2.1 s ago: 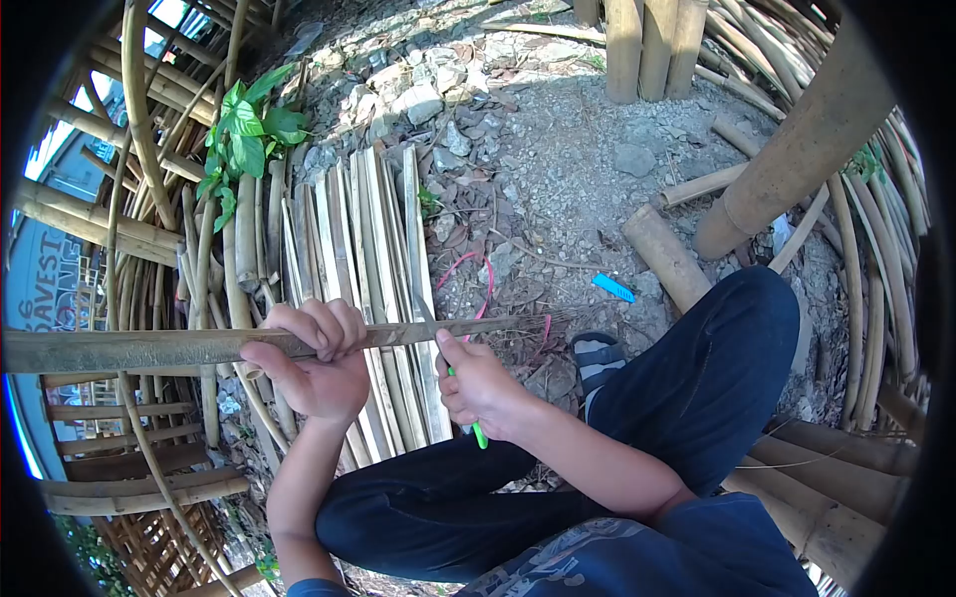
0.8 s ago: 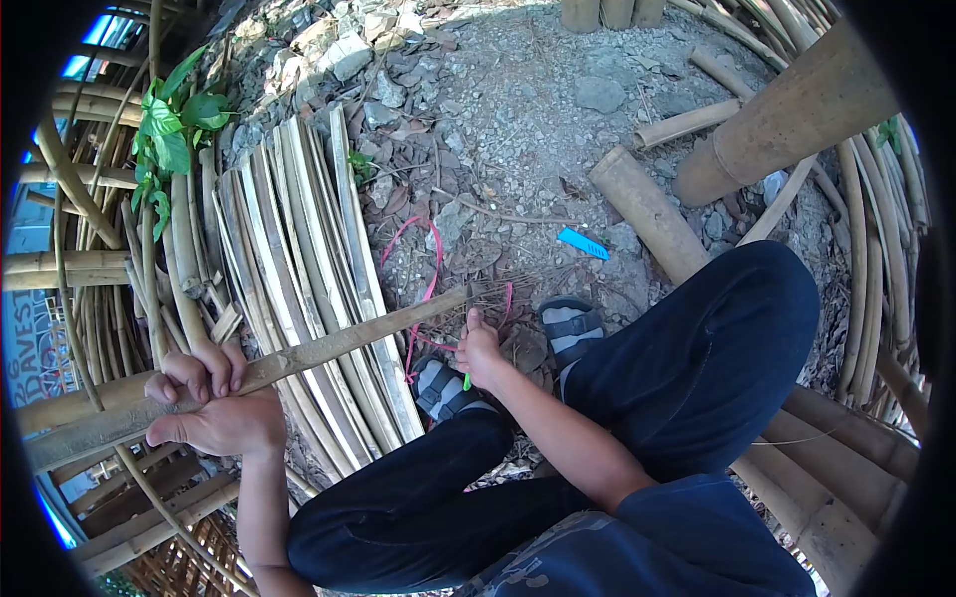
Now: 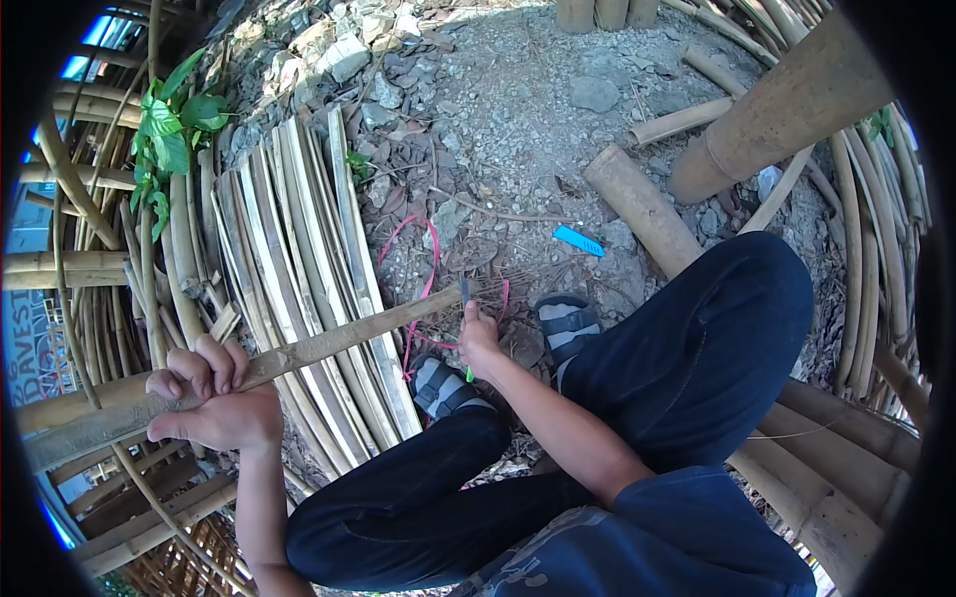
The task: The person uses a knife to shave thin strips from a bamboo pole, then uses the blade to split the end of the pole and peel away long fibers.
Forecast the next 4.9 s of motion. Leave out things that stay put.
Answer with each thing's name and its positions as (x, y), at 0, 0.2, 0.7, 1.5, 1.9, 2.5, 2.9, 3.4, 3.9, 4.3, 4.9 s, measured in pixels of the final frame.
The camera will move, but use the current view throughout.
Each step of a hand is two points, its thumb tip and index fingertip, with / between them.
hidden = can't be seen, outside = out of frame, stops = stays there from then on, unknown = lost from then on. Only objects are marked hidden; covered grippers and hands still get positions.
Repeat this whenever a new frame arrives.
long flat bamboo strip: (257, 369) (259, 370) (254, 374) (255, 372) (250, 368) (237, 375) (216, 388) (192, 404) (146, 409) (107, 421) (241, 487)
green-handled knife: (468, 319) (466, 322) (442, 330) (458, 327) (425, 335) (364, 368) (406, 362) (379, 368) (364, 382) (430, 334) (381, 411)
left hand: (140, 440)/(179, 383) (143, 444)/(181, 385) (143, 443)/(180, 387) (140, 433)/(178, 382) (141, 430)/(174, 374) (140, 435)/(175, 376) (143, 434)/(176, 383) (145, 448)/(178, 388) (140, 439)/(172, 381) (101, 422)/(107, 396) (176, 582)/(182, 516)
right hand: (472, 299)/(464, 327) (471, 304)/(464, 331) (447, 307)/(439, 341) (458, 306)/(447, 336) (428, 316)/(421, 347) (364, 356)/(367, 387) (414, 335)/(403, 359) (387, 347)/(374, 376) (371, 361)/(359, 395) (429, 331)/(414, 341) (381, 422)/(397, 426)

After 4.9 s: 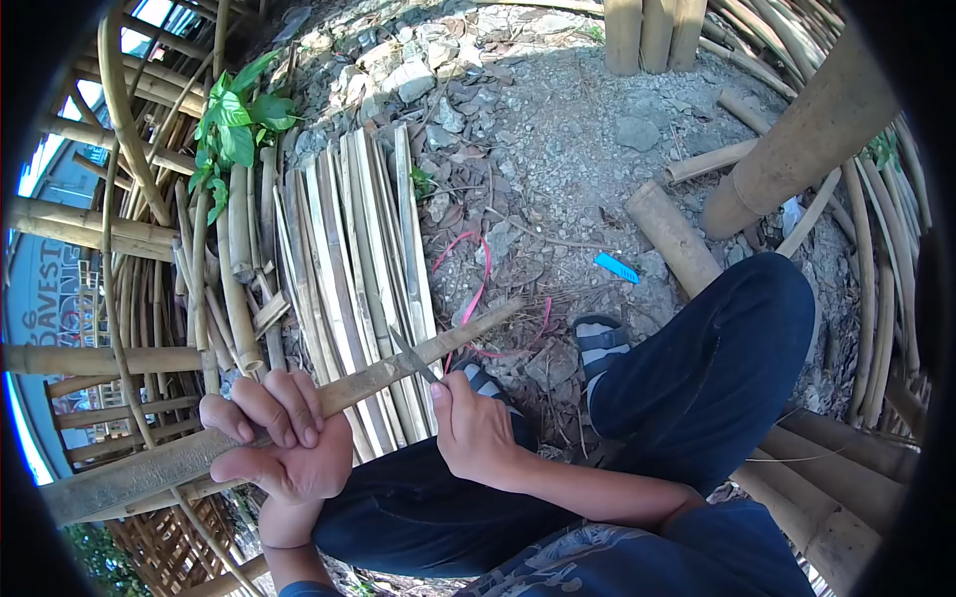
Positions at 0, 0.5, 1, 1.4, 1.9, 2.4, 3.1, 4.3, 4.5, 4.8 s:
long flat bamboo strip: (321, 400) (323, 395) (319, 394) (247, 369) (196, 342) (179, 415) (157, 318) (434, 49) (457, 56) (434, 130)
green-handled knife: (436, 382) (454, 359) (489, 349) (500, 341) (509, 331) (529, 355) (541, 349) outside outside (551, 21)
left hand: (218, 483)/(245, 425) (207, 477)/(244, 419) (203, 470)/(243, 418) (176, 398)/(214, 352) (185, 357)/(216, 289) (154, 449)/(187, 363) (200, 350)/(232, 292) (369, 252)/(349, 202) (391, 289)/(425, 261) (359, 302)/(397, 335)
right hand: (436, 390)/(447, 399) (460, 367)/(464, 372) (486, 353)/(492, 364) (478, 338)/(473, 355) (510, 328)/(490, 351) (550, 360)/(529, 390) (568, 339)/(540, 386) outside outside (505, 6)/(507, 23)

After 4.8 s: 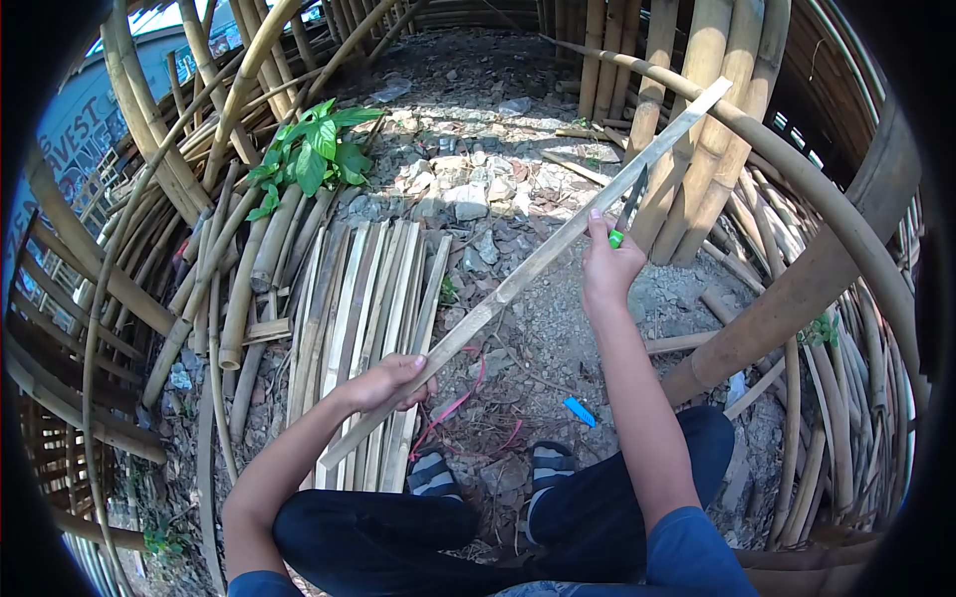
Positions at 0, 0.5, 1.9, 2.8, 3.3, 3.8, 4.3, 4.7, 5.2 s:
long flat bamboo strip: (530, 269) (466, 279) (479, 330) (451, 359) (437, 367) (445, 383) (443, 385) (449, 379) (439, 383)
green-handled knife: (618, 231) (452, 373) (484, 372) (539, 356) (534, 363) (535, 356) (492, 368) (535, 355) (461, 386)
left hand: (422, 355)/(433, 391) (371, 342)/(385, 380) (406, 372)/(408, 397) (397, 375)/(377, 397) (373, 404)/(339, 402) (384, 419)/(345, 424) stops
right hand: (600, 212)/(594, 221) (458, 378)/(464, 381) (491, 375)/(496, 373) (542, 355)/(540, 363) (535, 358)/(534, 371) (538, 350)/(537, 364) (500, 361)/(499, 382) (540, 351)/(534, 369) (468, 375)/(469, 397)

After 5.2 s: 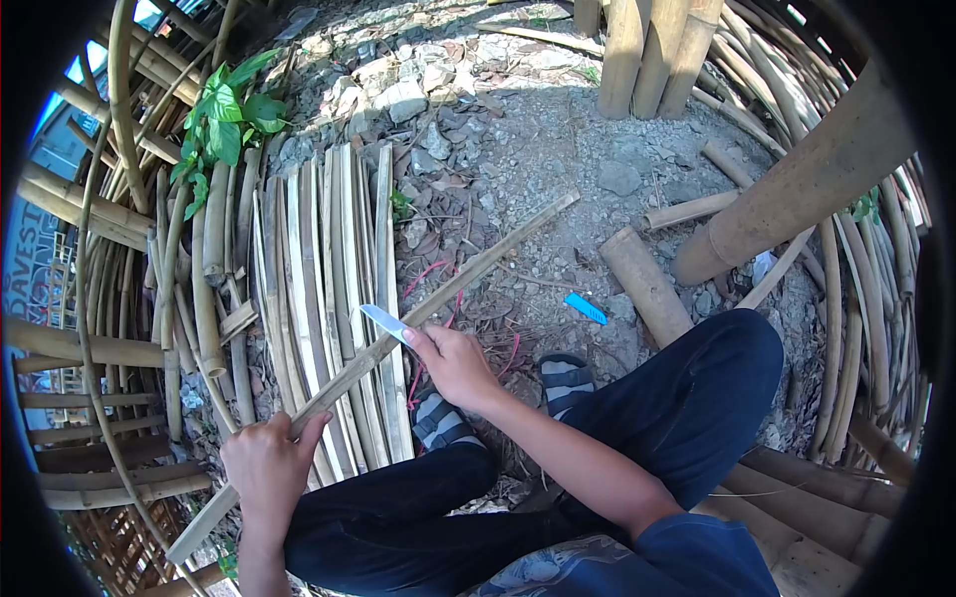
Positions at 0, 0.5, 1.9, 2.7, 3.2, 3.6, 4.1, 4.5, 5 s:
long flat bamboo strip: (376, 352) (377, 350) (362, 369) (391, 353) (392, 335) (385, 347) (380, 352) (375, 355) (373, 361)
green-handled knife: (414, 339) (508, 263) (450, 318) (544, 257) (515, 253) (533, 273) (498, 277) (434, 327) (497, 291)
left hand: (321, 416)/(283, 447) (315, 421)/(283, 446) (323, 425)/(287, 453) (330, 438)/(300, 442) (319, 417)/(291, 418) (319, 421)/(288, 436) stops
right hand: (416, 326)/(431, 347) (514, 257)/(511, 275) (448, 316)/(450, 339) (548, 250)/(539, 271) (516, 248)/(512, 270) (535, 270)/(521, 294) (503, 269)/(499, 287) (437, 322)/(442, 342) (500, 286)/(499, 303)

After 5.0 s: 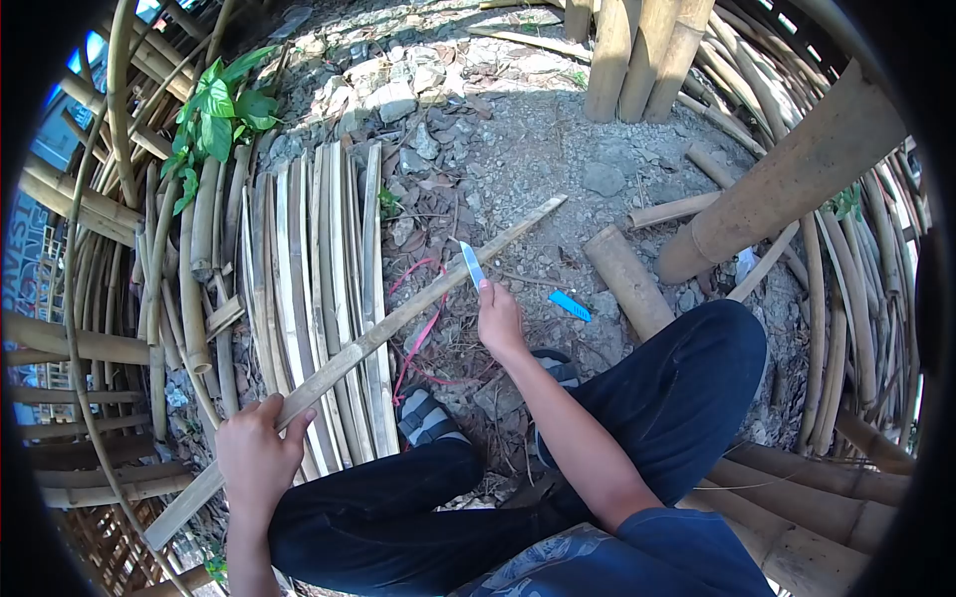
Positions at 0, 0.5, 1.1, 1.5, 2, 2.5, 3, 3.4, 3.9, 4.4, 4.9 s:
long flat bamboo strip: (361, 348) (360, 351) (366, 351) (359, 358) (361, 355) (355, 361) (358, 360) (356, 362) stops
green-handled knife: (482, 285) (416, 340) (463, 303) (415, 338) (453, 302) (462, 303) (415, 342) (400, 356) (419, 334) (400, 354) (381, 375)
left hand: (307, 413)/(277, 423) (311, 414)/(279, 428) (313, 411)/(285, 432) (311, 411)/(288, 435) (309, 405)/(292, 432) (310, 410)/(291, 436) (312, 411)/(290, 435) (311, 408)/(288, 431) (311, 411)/(290, 443) stops
right hand: (486, 279)/(484, 297) (413, 343)/(417, 356) (465, 300)/(463, 322) (420, 337)/(419, 359) (458, 298)/(458, 319) (466, 299)/(465, 319) (420, 339)/(423, 358) (404, 354)/(407, 371) (423, 329)/(427, 350) (406, 352)/(409, 375) (383, 364)/(383, 394)

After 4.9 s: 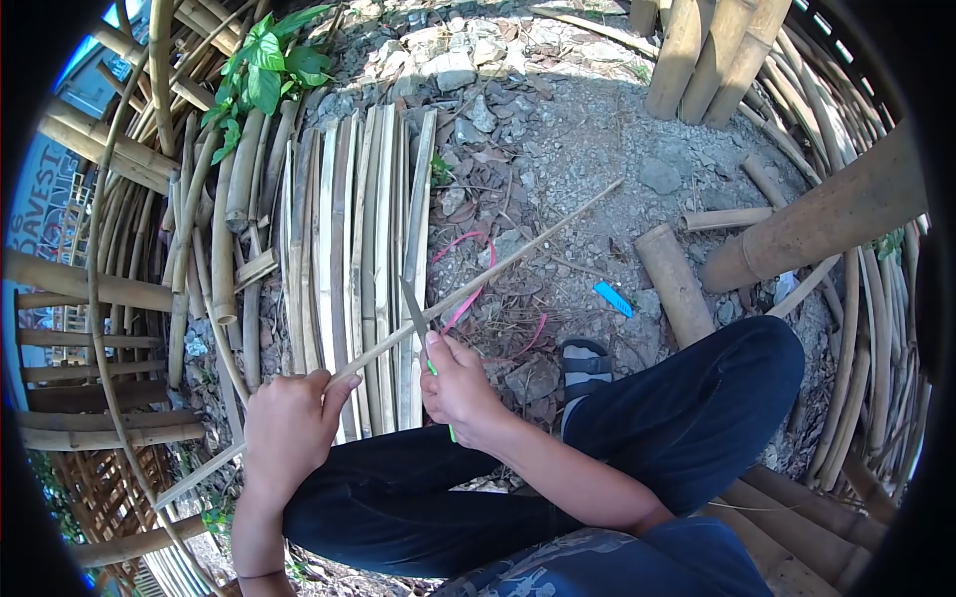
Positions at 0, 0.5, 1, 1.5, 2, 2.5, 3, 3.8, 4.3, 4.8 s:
green-handled knife: (427, 346) (448, 327) (462, 313) (445, 335) (467, 315) (446, 327) (446, 327) (447, 324) (447, 331) (468, 318)
right hand: (431, 336)/(427, 367) (450, 324)/(455, 346) (458, 312)/(450, 332) (438, 347)/(450, 344) (467, 321)/(477, 323) (453, 327)/(452, 345) (454, 326)/(451, 352) (451, 321)/(454, 348) (451, 328)/(457, 349) (477, 306)/(469, 329)

